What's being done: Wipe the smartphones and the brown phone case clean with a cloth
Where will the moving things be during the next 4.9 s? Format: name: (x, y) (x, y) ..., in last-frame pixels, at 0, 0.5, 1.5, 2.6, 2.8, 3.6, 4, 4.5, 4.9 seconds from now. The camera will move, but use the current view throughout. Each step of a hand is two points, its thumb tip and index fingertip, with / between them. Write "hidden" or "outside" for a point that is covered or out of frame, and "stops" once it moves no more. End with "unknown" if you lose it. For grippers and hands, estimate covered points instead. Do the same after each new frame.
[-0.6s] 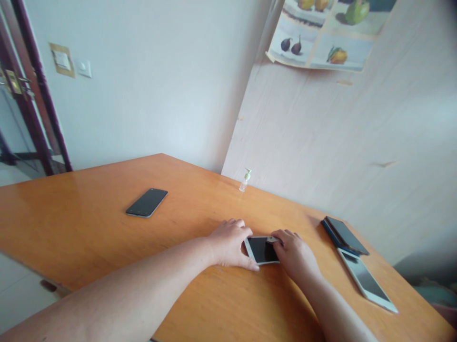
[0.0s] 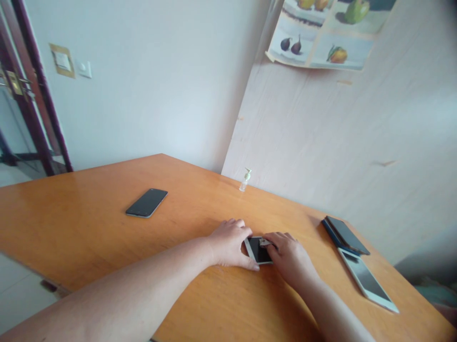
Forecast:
small grey wiping cloth: (265, 242) (265, 242) (266, 241) (260, 243) (277, 239) (260, 243) (267, 242) (269, 242) (275, 243)
right hand: (271, 245)/(263, 241) (271, 245)/(261, 238) (272, 245)/(262, 236) (265, 247)/(256, 237) (278, 242)/(275, 240) (264, 248)/(256, 243) (268, 247)/(264, 246) (269, 247)/(266, 245) (274, 245)/(273, 247)

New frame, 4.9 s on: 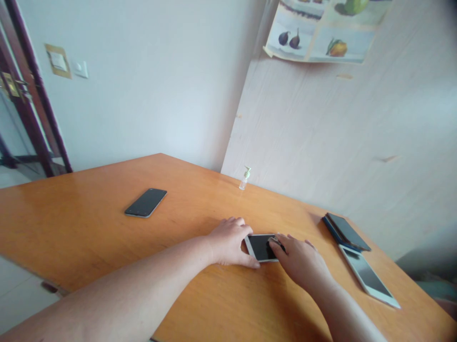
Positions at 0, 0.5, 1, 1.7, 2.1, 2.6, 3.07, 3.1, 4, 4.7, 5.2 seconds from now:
small grey wiping cloth: (275, 241) (275, 242) (275, 243) (270, 246) (276, 245) (277, 245) (274, 248) (275, 247) (271, 251) (275, 251) (275, 251)
right hand: (275, 243)/(274, 245) (274, 244)/(275, 247) (273, 246)/(275, 249) (268, 250)/(269, 251) (273, 245)/(276, 252) (275, 245)/(277, 252) (271, 248)/(272, 254) (272, 247)/(274, 254) (269, 252)/(271, 256) (273, 251)/(275, 257) (273, 251)/(275, 256)

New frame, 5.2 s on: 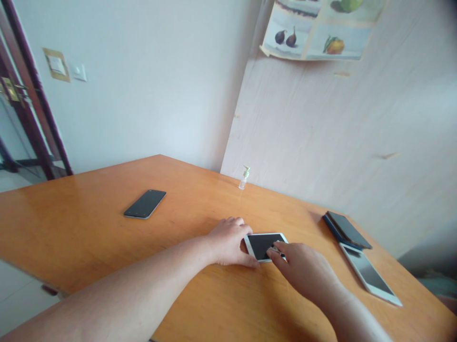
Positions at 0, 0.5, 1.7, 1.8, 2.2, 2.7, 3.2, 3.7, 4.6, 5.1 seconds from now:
white smartphone: (266, 246) (266, 246) (267, 245) (266, 244) (265, 245) (261, 244) (264, 243) (266, 242) (266, 240) (269, 232)
small grey wiping cloth: (275, 251) (275, 251) (265, 261) (268, 259) (277, 244) (266, 243) (269, 243) (271, 242) (273, 240) (288, 222)
left hand: (261, 269)/(253, 240) (262, 270)/(253, 239) (260, 269)/(252, 241) (259, 269)/(252, 241) (258, 266)/(252, 239) (256, 266)/(251, 239) (257, 263)/(253, 238) (258, 264)/(253, 236) (258, 263)/(258, 237) (256, 230)/(248, 241)
right hand: (273, 250)/(276, 256) (273, 252)/(273, 254) (274, 260)/(274, 269) (274, 259)/(272, 267) (287, 242)/(278, 237) (274, 246)/(269, 248) (275, 246)/(272, 247) (283, 246)/(280, 245) (278, 243)/(276, 242) (292, 223)/(291, 225)

